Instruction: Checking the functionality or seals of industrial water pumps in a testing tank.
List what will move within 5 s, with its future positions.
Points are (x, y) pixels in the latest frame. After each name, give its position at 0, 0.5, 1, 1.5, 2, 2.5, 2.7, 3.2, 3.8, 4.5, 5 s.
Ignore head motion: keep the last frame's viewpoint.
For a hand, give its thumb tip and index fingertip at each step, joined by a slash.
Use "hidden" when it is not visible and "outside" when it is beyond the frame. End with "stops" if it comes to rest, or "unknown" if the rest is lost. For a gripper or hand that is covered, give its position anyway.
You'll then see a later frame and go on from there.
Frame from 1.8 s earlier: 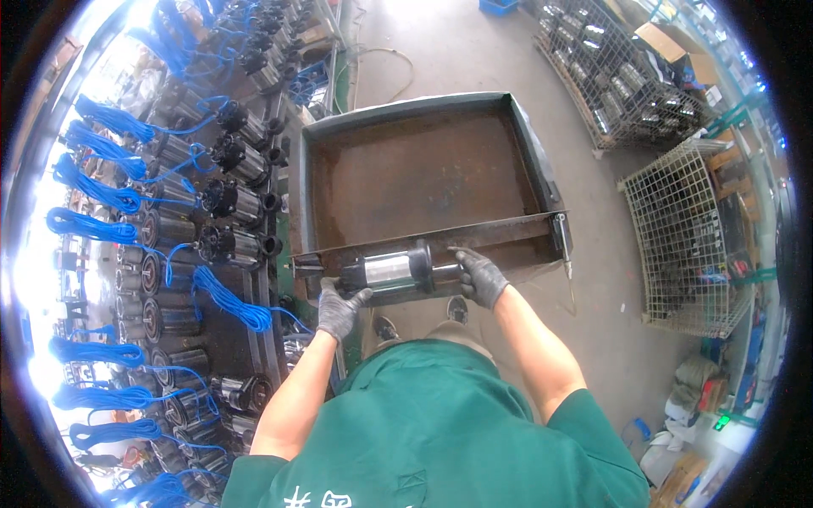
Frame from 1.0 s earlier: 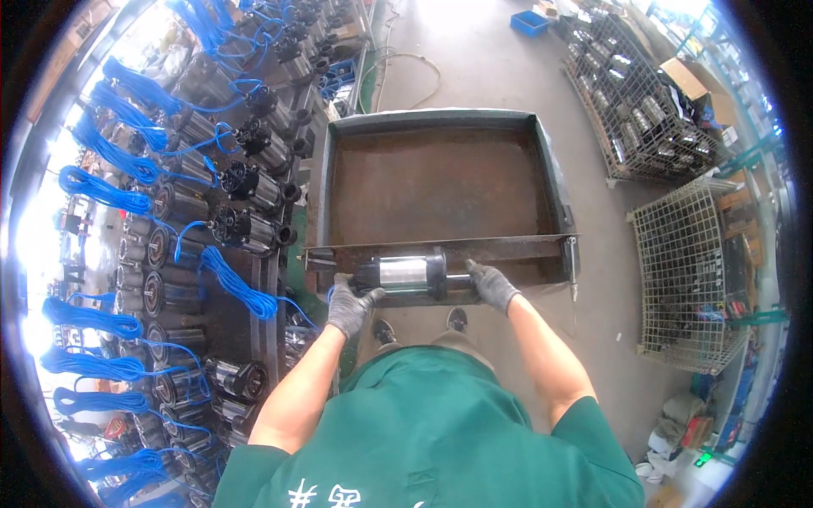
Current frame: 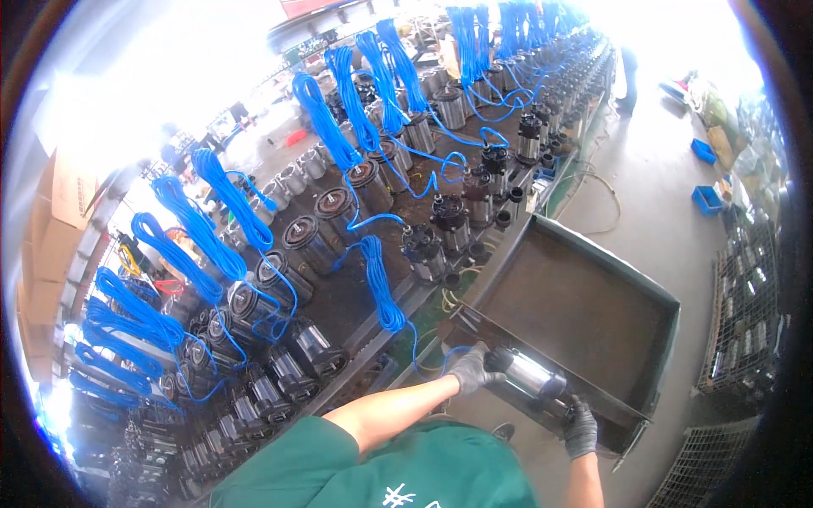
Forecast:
metal air chuck with hose: (636, 436) (636, 436) (636, 436) (636, 436) (630, 437) (586, 446) (567, 438) (564, 434) (579, 445) (628, 446) (629, 437)
left hand: (503, 378)/(488, 352) (505, 378)/(489, 353) (496, 378)/(486, 353) (488, 374)/(478, 349) (488, 376)/(476, 350) (490, 378)/(478, 351) (489, 378)/(477, 351) (489, 379)/(475, 350) (490, 378)/(475, 350) (494, 380)/(479, 351) (452, 315)/(452, 302)
right hand: (573, 403)/(570, 400) (574, 398)/(565, 405) (556, 409)/(568, 403) (552, 413)/(558, 406) (616, 442)/(630, 446) (591, 414)/(590, 416) (580, 410)/(572, 411) (580, 408)/(570, 408) (598, 418)/(592, 418) (639, 425)/(642, 428) (567, 381)/(574, 378)

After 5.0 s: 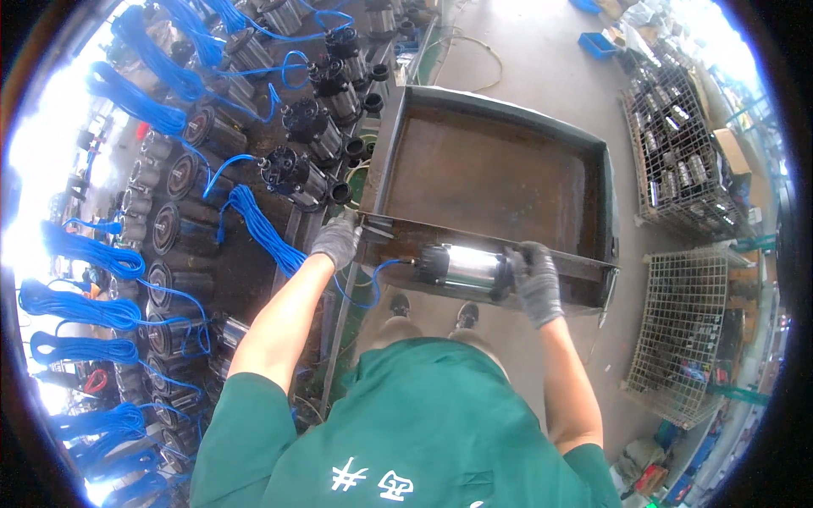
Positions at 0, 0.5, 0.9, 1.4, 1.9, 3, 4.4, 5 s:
metal tube adapter: (375, 230) (381, 229) (392, 257) (401, 258) (403, 259) (400, 257) stops
left hand: (358, 229)/(351, 215) (376, 219)/(378, 223) (370, 244)/(377, 254) (385, 239)/(392, 250) (392, 260)/(394, 249) (389, 259)/(392, 239) (387, 257)/(389, 237) (381, 246)/(382, 252)
right hand: (517, 256)/(523, 249) (506, 251)/(509, 247) (507, 252)/(509, 249) (506, 252)/(509, 250) (506, 252)/(508, 250) (506, 249)/(507, 250) (499, 248)/(501, 251) (498, 249)/(501, 252)

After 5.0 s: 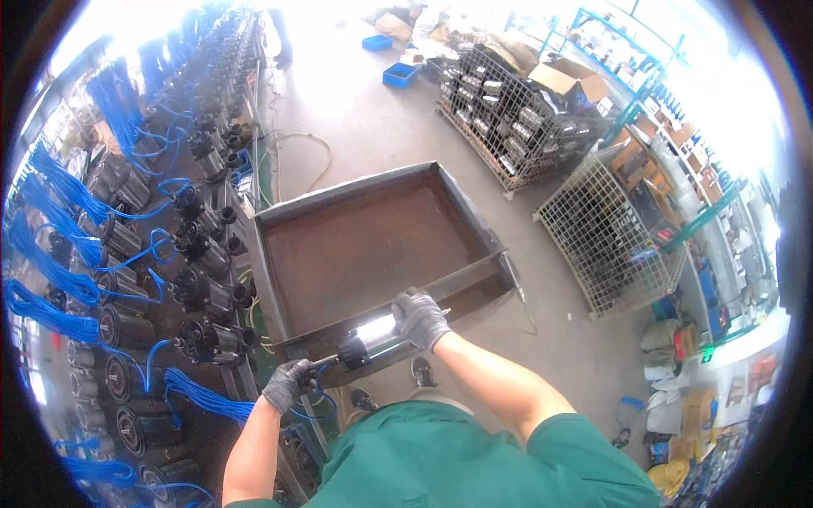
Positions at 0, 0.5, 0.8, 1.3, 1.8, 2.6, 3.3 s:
metal air chuck with hose: (513, 274) (513, 274) (513, 274) (513, 274) (475, 278) (301, 400) (301, 391)
metal tube adapter: (323, 362) (322, 362) (318, 364) (303, 367) (316, 362) stops
left hand: (307, 361)/(311, 366) (316, 376)/(311, 373) (313, 373)/(303, 370) (300, 381)/(276, 363) (354, 370)/(334, 350) (274, 367)/(287, 373) (291, 359)/(301, 369)
right hand: (396, 307)/(399, 308) (396, 307)/(400, 308) (395, 307)/(398, 307) (473, 282)/(477, 276) (463, 310)/(462, 309) (390, 313)/(392, 310) (398, 311)/(395, 306)

